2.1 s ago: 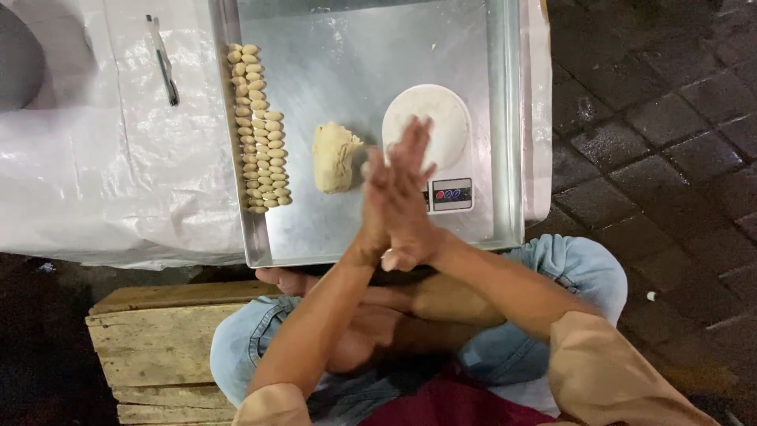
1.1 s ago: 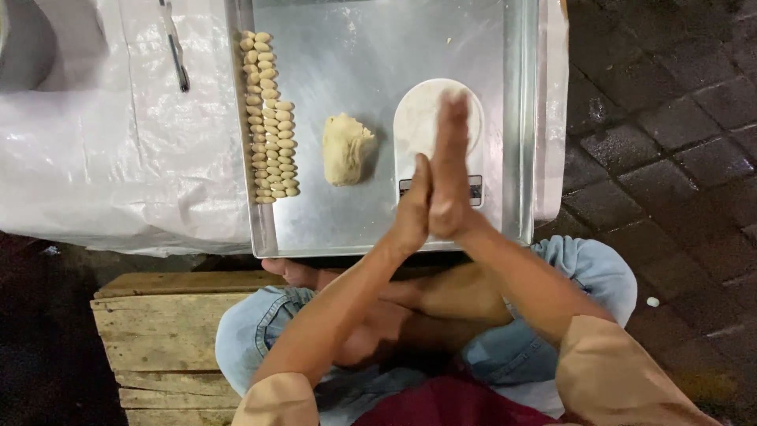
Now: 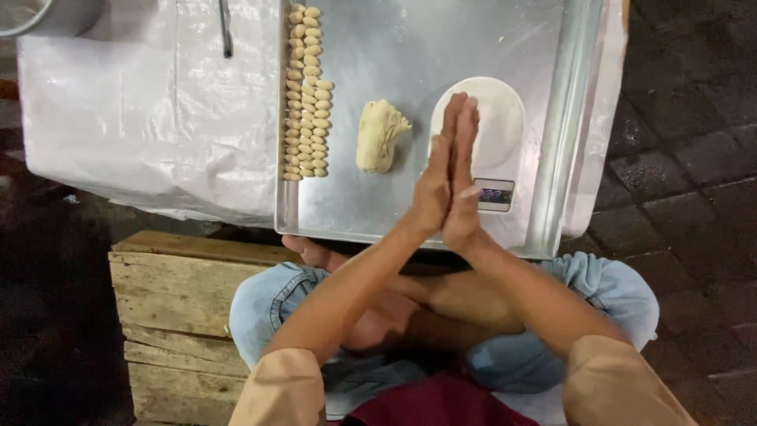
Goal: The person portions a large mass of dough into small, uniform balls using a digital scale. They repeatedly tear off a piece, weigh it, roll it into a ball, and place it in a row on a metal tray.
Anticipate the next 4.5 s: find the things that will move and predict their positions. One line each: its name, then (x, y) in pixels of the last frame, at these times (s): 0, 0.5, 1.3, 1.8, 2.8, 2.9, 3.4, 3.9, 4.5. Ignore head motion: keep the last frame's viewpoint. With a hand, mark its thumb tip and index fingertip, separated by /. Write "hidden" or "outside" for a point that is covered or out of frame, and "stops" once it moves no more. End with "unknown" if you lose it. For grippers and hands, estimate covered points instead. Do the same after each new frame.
large lump of dough: (380, 136) (380, 136) (380, 136) (380, 136) (380, 136) (380, 136) (380, 136) (389, 155) hidden
small dough ball: hidden hidden (407, 155) (366, 143) hidden hidden (324, 80) stops
left hand: (448, 143)/(461, 104) (461, 142)/(487, 145) (419, 167)/(409, 140) (377, 159)/(354, 126) (315, 76)/(326, 56) (304, 83)/(326, 57) (411, 120)/(373, 80) (404, 159)/(387, 133) (413, 153)/(391, 161)
right hand: (456, 160)/(479, 116) (504, 145)/(524, 81) (608, 228)/(628, 213) (567, 212)/(564, 203) (549, 201)/(535, 204) (549, 200)/(535, 202) (549, 199)/(537, 198) (550, 208)/(542, 205) (548, 213)/(538, 208)

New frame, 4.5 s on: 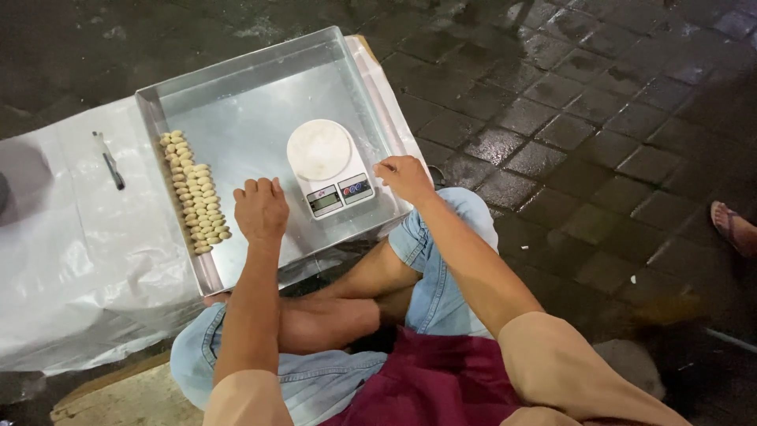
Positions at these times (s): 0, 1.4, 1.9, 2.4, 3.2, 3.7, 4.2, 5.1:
large lump of dough: hidden (342, 200) (340, 203) (345, 211) (312, 210) (248, 207) (247, 198) hidden
left hand: (276, 180)/(267, 194) (350, 194)/(329, 185) (329, 187)/(323, 172) (321, 184)/(298, 167) (291, 179)/(279, 190) (256, 217)/(239, 225) (245, 203)/(225, 193) (197, 205)/(186, 202)
right hand: (377, 170)/(375, 173) (342, 173)/(335, 180) (347, 169)/(326, 180) (340, 177)/(327, 190) (305, 177)/(301, 194) (242, 205)/(253, 202) (231, 191)/(248, 192) (253, 236)/(240, 217)

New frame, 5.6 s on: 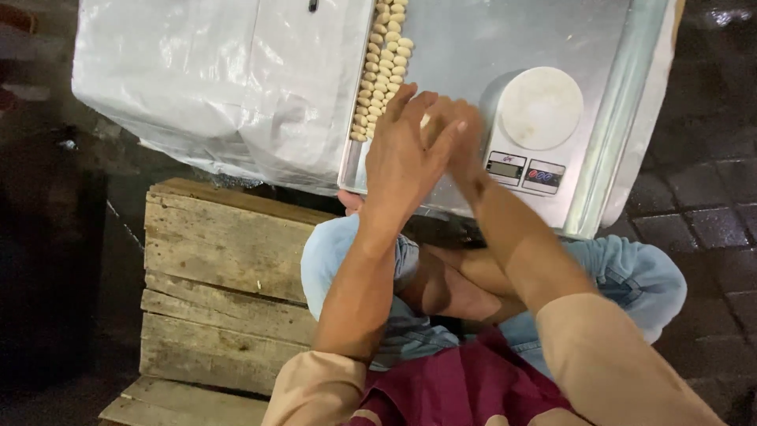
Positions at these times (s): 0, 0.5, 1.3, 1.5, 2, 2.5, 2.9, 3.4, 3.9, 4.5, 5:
large lump of dough: hidden hidden hidden (458, 150) (459, 142) (465, 136) (468, 138) (467, 112) (486, 104) (474, 105) (506, 99)
small dough ball: hidden hidden hidden hidden hidden hidden hidden (560, 125) (543, 117) (560, 118) hidden
left hand: (461, 121)/(432, 101) (454, 119)/(423, 97) (447, 133)/(427, 104) (444, 130)/(423, 100) (451, 142)/(444, 108) (456, 146)/(453, 112) (462, 140)/(465, 107) (479, 129)/(468, 86) (497, 114)/(494, 79) (474, 102)/(452, 62) (505, 123)/(496, 77)
right hand: (423, 124)/(430, 131) (416, 159)/(426, 118) (413, 148)/(414, 146) (440, 121)/(444, 113) (452, 160)/(462, 129) (469, 146)/(476, 132) (477, 142)/(479, 133) (554, 131)/(560, 112) (548, 115)/(546, 112) (541, 116)/(545, 105) (528, 111)/(529, 95)

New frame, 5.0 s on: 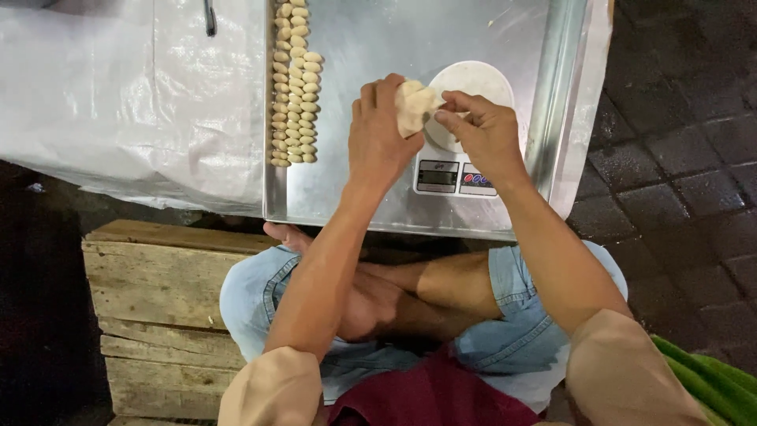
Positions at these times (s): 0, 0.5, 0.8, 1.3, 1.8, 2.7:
large lump of dough: (413, 108) (429, 107) (430, 105) (388, 115) (395, 121) (395, 121)
left hand: (420, 132)/(401, 84) (436, 135)/(417, 83) (443, 131)/(415, 80) (398, 137)/(371, 93) (424, 130)/(387, 87) (450, 114)/(453, 120)
right hand: (441, 116)/(442, 98) (451, 111)/(455, 97) (459, 107)/(463, 104) (477, 118)/(474, 111) (462, 118)/(468, 107) (459, 115)/(465, 107)

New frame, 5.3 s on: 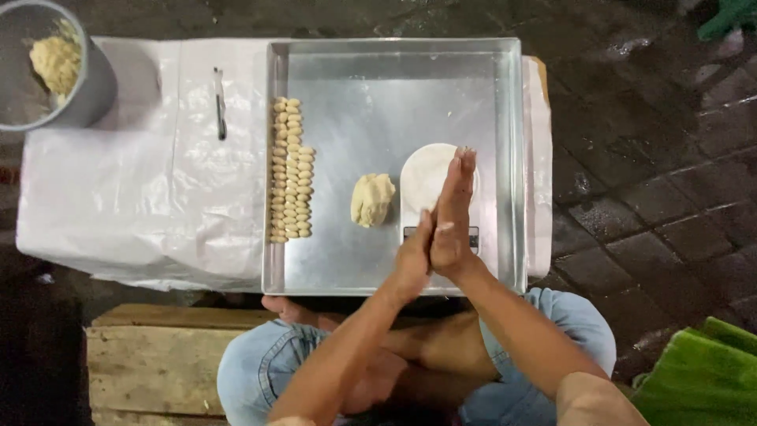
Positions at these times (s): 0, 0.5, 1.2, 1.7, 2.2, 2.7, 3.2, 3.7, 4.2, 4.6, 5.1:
left hand: (419, 225)/(442, 212) (411, 186)/(436, 165) (393, 179)/(432, 170) (435, 245)/(412, 204) (405, 205)/(425, 183) (409, 212)/(434, 188) (415, 211)/(429, 217) (322, 146)/(320, 131) (293, 147)/(306, 144) (312, 172)/(304, 141) (388, 214)/(353, 174)
right hand: (434, 241)/(449, 171) (412, 265)/(418, 193) (405, 278)/(411, 191) (437, 255)/(434, 182) (454, 237)/(443, 166) (452, 220)/(449, 159) (441, 192)/(440, 149) (436, 174)/(432, 160) (431, 173)/(429, 164) (429, 176)/(423, 169) (408, 198)/(405, 187)

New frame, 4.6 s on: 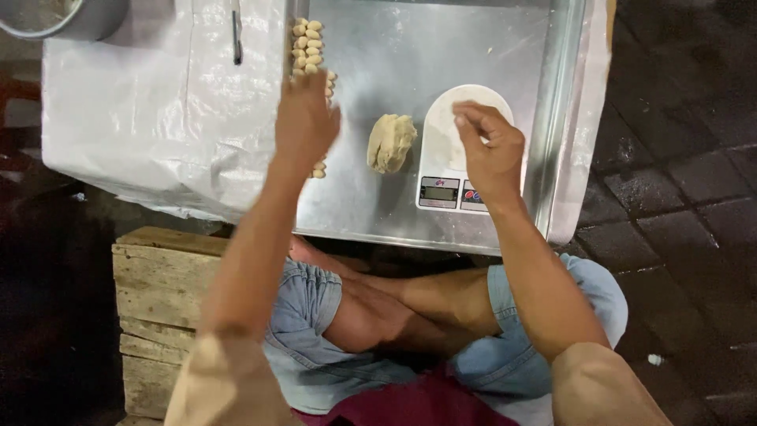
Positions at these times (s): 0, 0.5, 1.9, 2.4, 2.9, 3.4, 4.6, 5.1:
large lump of dough: (390, 142) (396, 137) (404, 130) (372, 133) (364, 127) stops
small dough ball: hidden hidden hidden (465, 124) (462, 130) (470, 136) (439, 133) (432, 143)
left hand: (332, 109)/(325, 73) (409, 161)/(377, 114) (420, 143)/(395, 116) (397, 159)/(366, 122) (403, 145)/(375, 106) (409, 129)/(403, 105) (436, 136)/(435, 123) (425, 139)/(431, 137)
right hand: (459, 120)/(452, 112) (432, 145)/(430, 132) (442, 127)/(447, 121) (468, 127)/(466, 116) (463, 134)/(469, 130) (464, 137)/(465, 123) (447, 133)/(447, 131) (437, 146)/(442, 123)

